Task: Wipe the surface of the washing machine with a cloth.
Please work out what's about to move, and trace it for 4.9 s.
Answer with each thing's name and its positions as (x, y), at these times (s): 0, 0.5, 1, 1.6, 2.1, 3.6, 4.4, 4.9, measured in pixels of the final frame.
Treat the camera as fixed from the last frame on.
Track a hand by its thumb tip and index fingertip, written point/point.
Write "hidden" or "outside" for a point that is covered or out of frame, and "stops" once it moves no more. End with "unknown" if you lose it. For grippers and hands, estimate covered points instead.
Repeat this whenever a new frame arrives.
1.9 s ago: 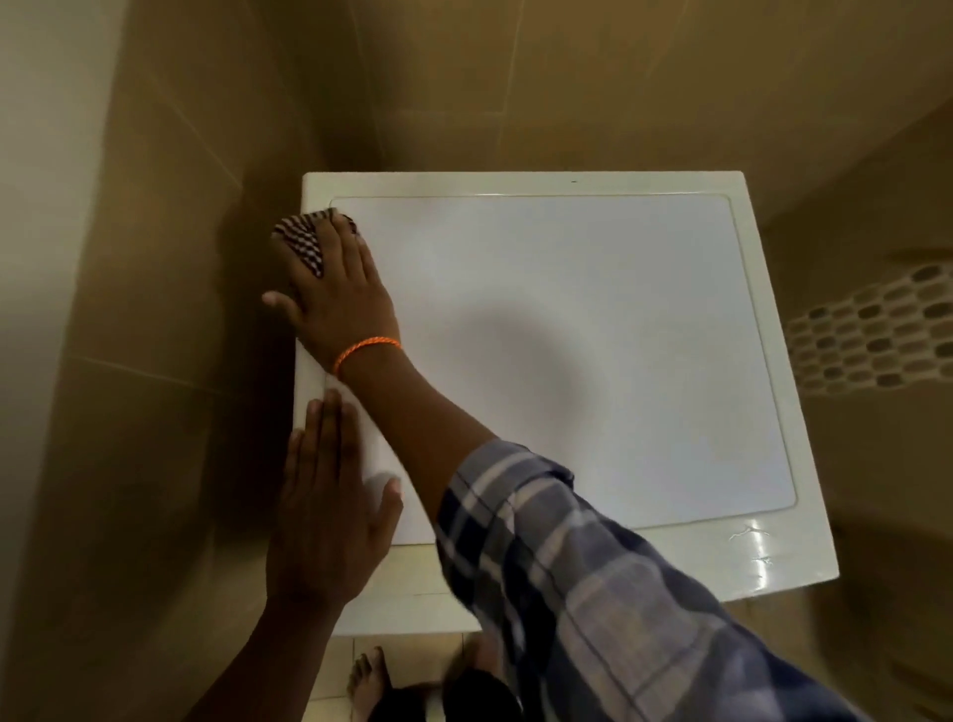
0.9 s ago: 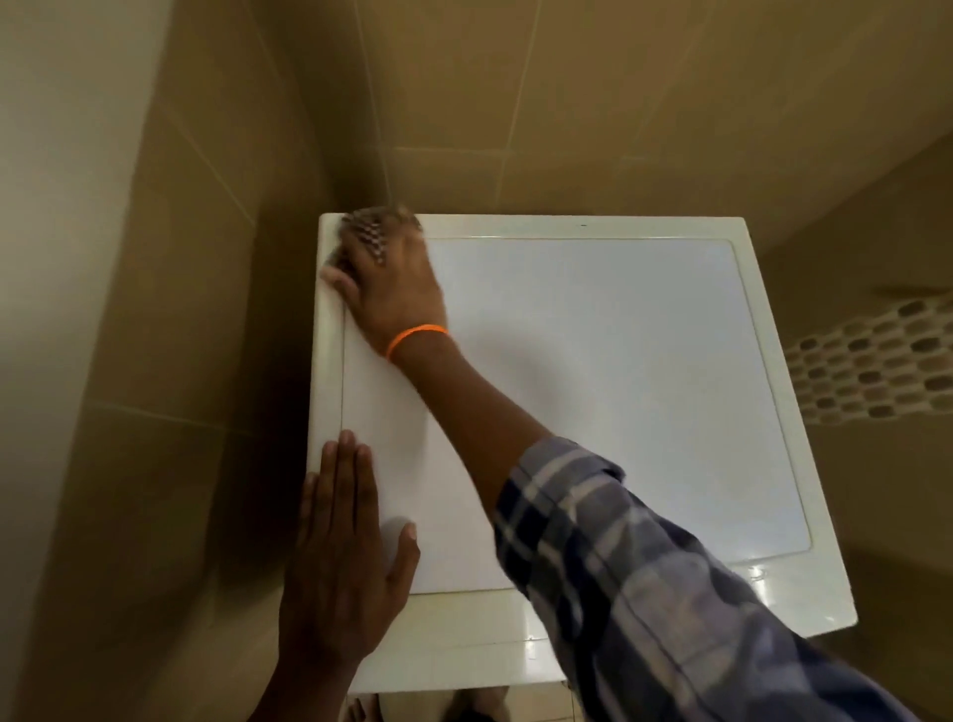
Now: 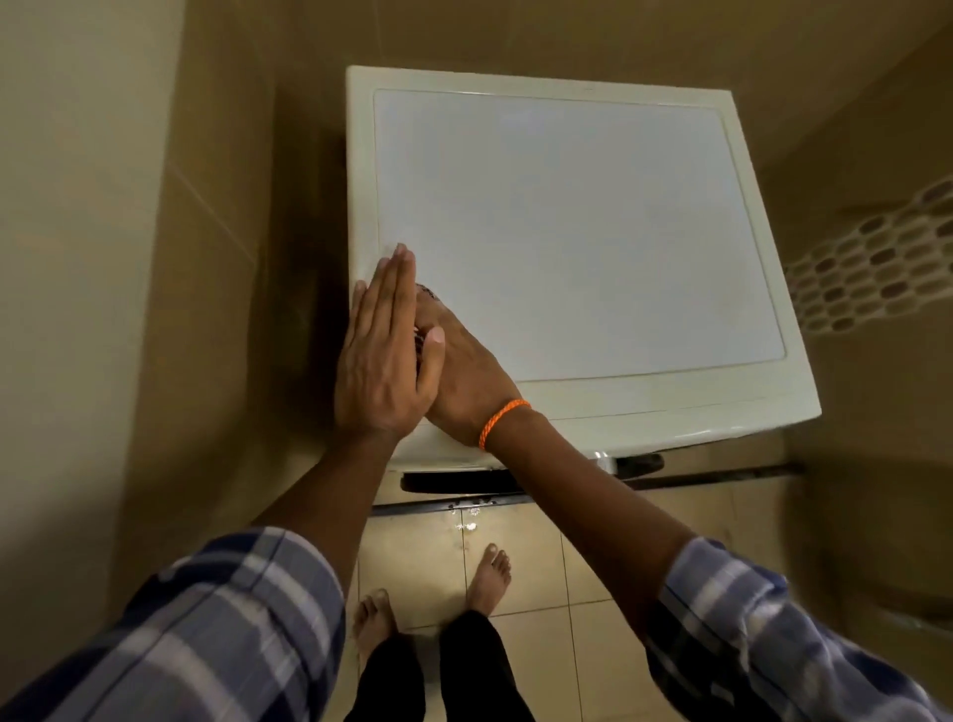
checkered cloth: (421, 325) (438, 192) (413, 76) (475, 290) (482, 224) (553, 239) (587, 236) (653, 301)
left hand: (429, 323)/(401, 255) (428, 309)/(402, 258) (432, 311)/(403, 259) (436, 309)/(408, 262) (433, 318)/(409, 264) (433, 318)/(408, 263) (439, 314)/(424, 263) (598, 314)/(586, 282)
right hand: (396, 349)/(401, 286) (423, 218)/(422, 171) (401, 97)/(402, 61) (453, 319)/(458, 275) (462, 247)/(469, 204) (533, 264)/(544, 227) (567, 262)/(573, 223) (631, 323)/(637, 283)

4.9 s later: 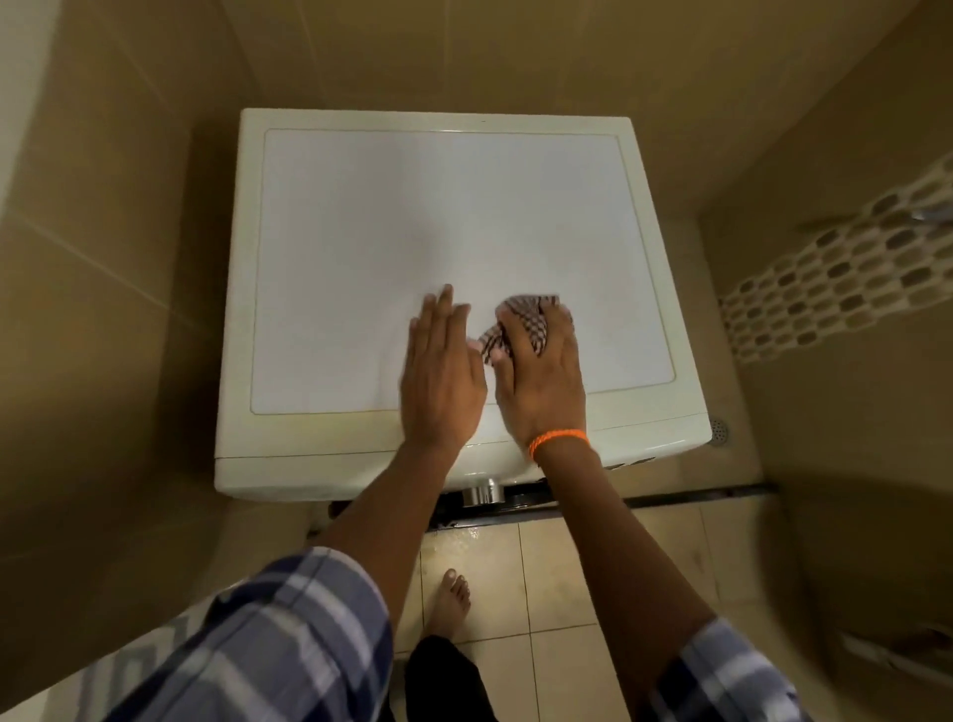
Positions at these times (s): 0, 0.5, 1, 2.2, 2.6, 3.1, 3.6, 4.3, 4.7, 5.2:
checkered cloth: (526, 326) (503, 139) (558, 318) (620, 239) (659, 363) (420, 398) (352, 475) outside outside outside
left hand: (466, 340)/(459, 309) (476, 342)/(463, 299) (476, 341)/(461, 298) (477, 342)/(462, 299) (477, 343)/(464, 301) (355, 389)/(384, 362) (304, 442)/(330, 412) outside/(670, 701) outside outside
right hand: (503, 348)/(511, 309) (487, 155)/(492, 126) (544, 345)/(552, 301) (602, 258)/(606, 223) (636, 380)/(651, 345) (380, 424)/(401, 380) (358, 468)/(393, 436) outside outside outside

